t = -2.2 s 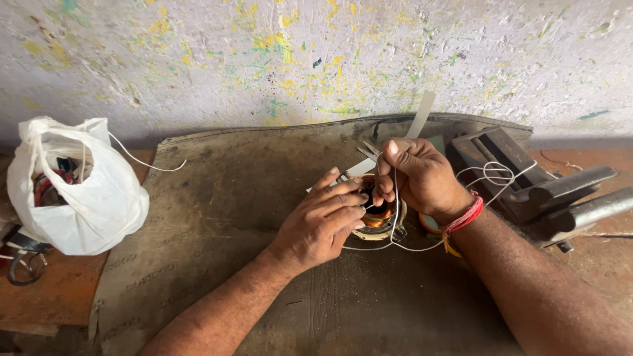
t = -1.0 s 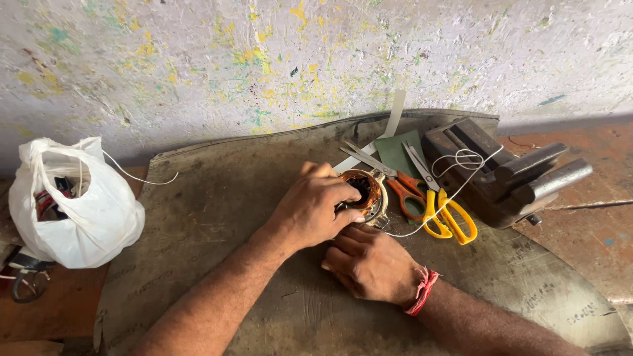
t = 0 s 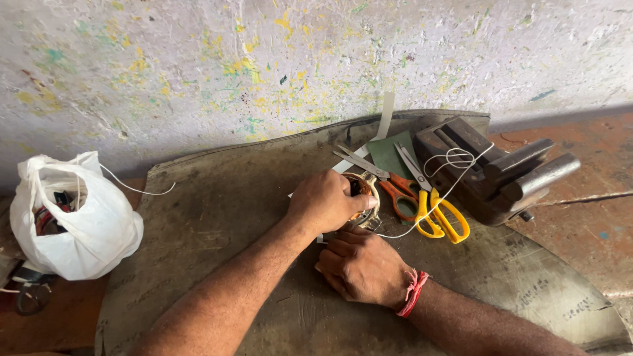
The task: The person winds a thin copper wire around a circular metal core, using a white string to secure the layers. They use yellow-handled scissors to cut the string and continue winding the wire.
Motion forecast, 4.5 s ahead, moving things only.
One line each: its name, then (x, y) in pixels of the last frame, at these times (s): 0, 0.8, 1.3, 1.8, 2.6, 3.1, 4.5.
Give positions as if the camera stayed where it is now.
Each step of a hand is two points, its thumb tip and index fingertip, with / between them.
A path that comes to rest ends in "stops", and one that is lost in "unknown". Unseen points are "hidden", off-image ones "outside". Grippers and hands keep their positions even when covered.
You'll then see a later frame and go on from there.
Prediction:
white string: (415, 226) (418, 231) (410, 229) (412, 229) (409, 226) (366, 239) (426, 200)
left hand: (376, 204)/(340, 210) (379, 187)/(345, 181) (377, 187)/(345, 194) (374, 201)/(353, 207) (374, 207)/(351, 195) (336, 225)/(336, 197) (336, 218)/(338, 215)
right hand: (323, 272)/(335, 267) (321, 271)/(339, 266) (323, 264)/(336, 263) (326, 270)/(328, 262) (324, 266)/(337, 264) (381, 223)/(369, 240) (356, 222)/(351, 214)

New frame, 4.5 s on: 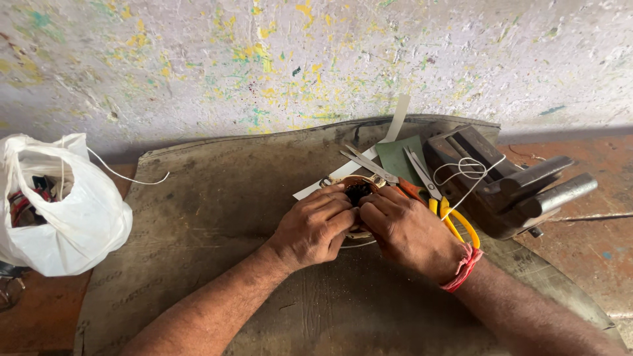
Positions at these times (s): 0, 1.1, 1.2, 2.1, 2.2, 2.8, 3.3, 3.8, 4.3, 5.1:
white string: (450, 210) (445, 235) (436, 248) outside outside (308, 208) (365, 244) (374, 310) (385, 319) (387, 275)
left hand: (349, 223)/(352, 220) (356, 251)/(336, 166) (354, 252)/(338, 166) (335, 320)/(376, 251) (280, 297)/(356, 254) outside/(26, 183) (276, 232)/(288, 244) (348, 271)/(351, 270) (367, 296)/(368, 273) (303, 265)/(303, 271)
right hand: (372, 229)/(368, 220) (387, 283)/(393, 287) (375, 307)/(378, 301) (441, 330)/(389, 267) (387, 321)/(359, 330) (482, 218)/(467, 217) (442, 283)/(410, 244) (352, 303)/(334, 282) (370, 274)/(380, 271) (415, 212)/(413, 214)

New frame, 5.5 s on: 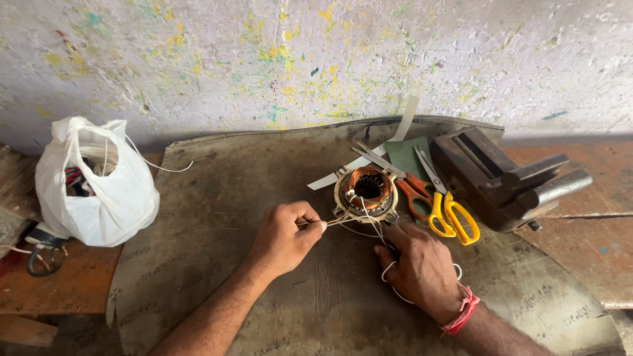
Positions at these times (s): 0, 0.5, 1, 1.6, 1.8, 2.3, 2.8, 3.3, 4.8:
white string: (378, 232) (370, 257) (340, 269) (340, 275) (339, 276) (340, 271) (336, 284) stops
left hand: (322, 225)/(317, 228) (327, 217)/(323, 222) (332, 211)/(327, 213) (331, 215)/(327, 213) (329, 207)/(323, 207) (336, 211)/(329, 212) (350, 212)/(343, 211) stops
right hand: (376, 251)/(390, 243) (372, 286)/(373, 277) outside/(320, 333) (362, 276)/(366, 245) (368, 270)/(371, 244) (350, 339)/(324, 293) (379, 309)/(354, 268) (362, 290)/(365, 281) (398, 309)/(351, 285)

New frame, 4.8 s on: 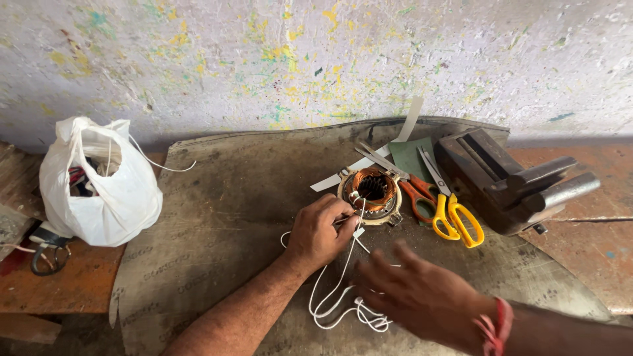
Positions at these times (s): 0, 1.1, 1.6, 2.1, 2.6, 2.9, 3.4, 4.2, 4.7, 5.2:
white string: (338, 287) (340, 288) (334, 285) (336, 268) (362, 272) (357, 279) (354, 280) (357, 267) (359, 271) (358, 276)
left hand: (356, 217)/(348, 215) (364, 224)/(350, 215) (341, 220)/(360, 194) (337, 220)/(361, 194) (345, 219)/(358, 191) (370, 215)/(368, 191) (379, 211)/(377, 203) (382, 216)/(384, 196) (385, 216)/(381, 190) (385, 212)/(383, 203)
right hand: (400, 312)/(353, 288) (365, 199)/(366, 198) (364, 191)/(373, 192) (401, 165)/(403, 160) (558, 93)/(570, 89) (466, 192)/(470, 170) (392, 200)/(391, 187) (388, 201)/(379, 189) (395, 197)/(387, 189) (392, 201)/(388, 193)

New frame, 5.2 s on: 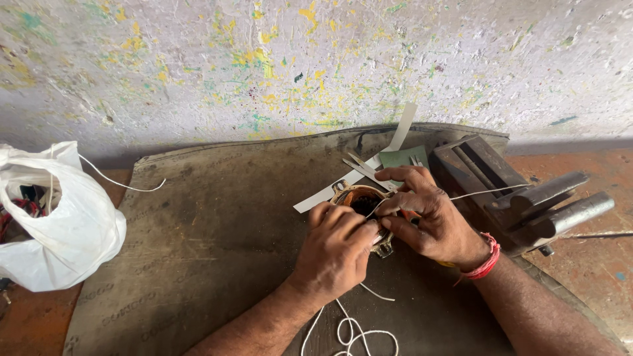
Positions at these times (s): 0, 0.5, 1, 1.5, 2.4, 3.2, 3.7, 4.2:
white string: (346, 314) (344, 319) (346, 324) (402, 191) (380, 199) (383, 199) (382, 198) (387, 195)
left hand: (377, 236)/(374, 226) (349, 229)/(338, 218) (344, 248)/(337, 250) (334, 254)/(329, 252) (337, 251)/(332, 252) (343, 233)/(351, 217) stops
right hand: (385, 225)/(380, 217) (393, 215)/(383, 198) (364, 218)/(351, 210) (542, 45)/(568, 17) (399, 204)/(400, 192) (374, 230)/(370, 224) (367, 227)/(369, 225) (362, 255)/(351, 245)

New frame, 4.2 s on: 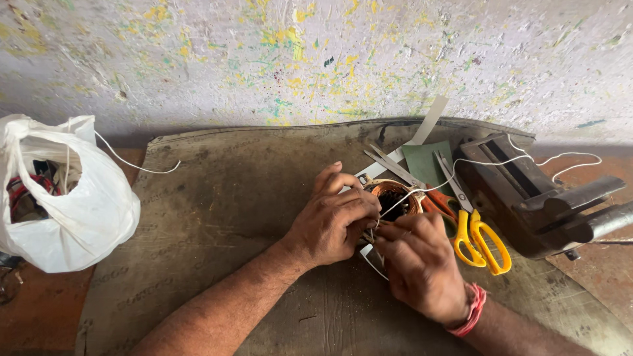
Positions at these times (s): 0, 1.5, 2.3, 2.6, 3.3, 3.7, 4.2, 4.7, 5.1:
white string: (415, 192) (400, 196) (410, 214) (408, 207) (479, 178) (469, 180) stops
left hand: (367, 226)/(374, 217) (376, 231)/(373, 224) (374, 236)/(373, 222) (373, 235)/(372, 224) (376, 232)/(379, 222) (377, 229)/(381, 222) (384, 215)/(372, 171) (386, 217)/(366, 173) (384, 218)/(365, 168)
right hand: (387, 251)/(379, 241) (417, 176)/(407, 174) (436, 214)/(433, 210) (427, 195)/(426, 201) (400, 169)/(394, 182) (393, 160)/(392, 175) (398, 159)/(399, 176) (403, 154)/(399, 171) (398, 156)/(398, 173)

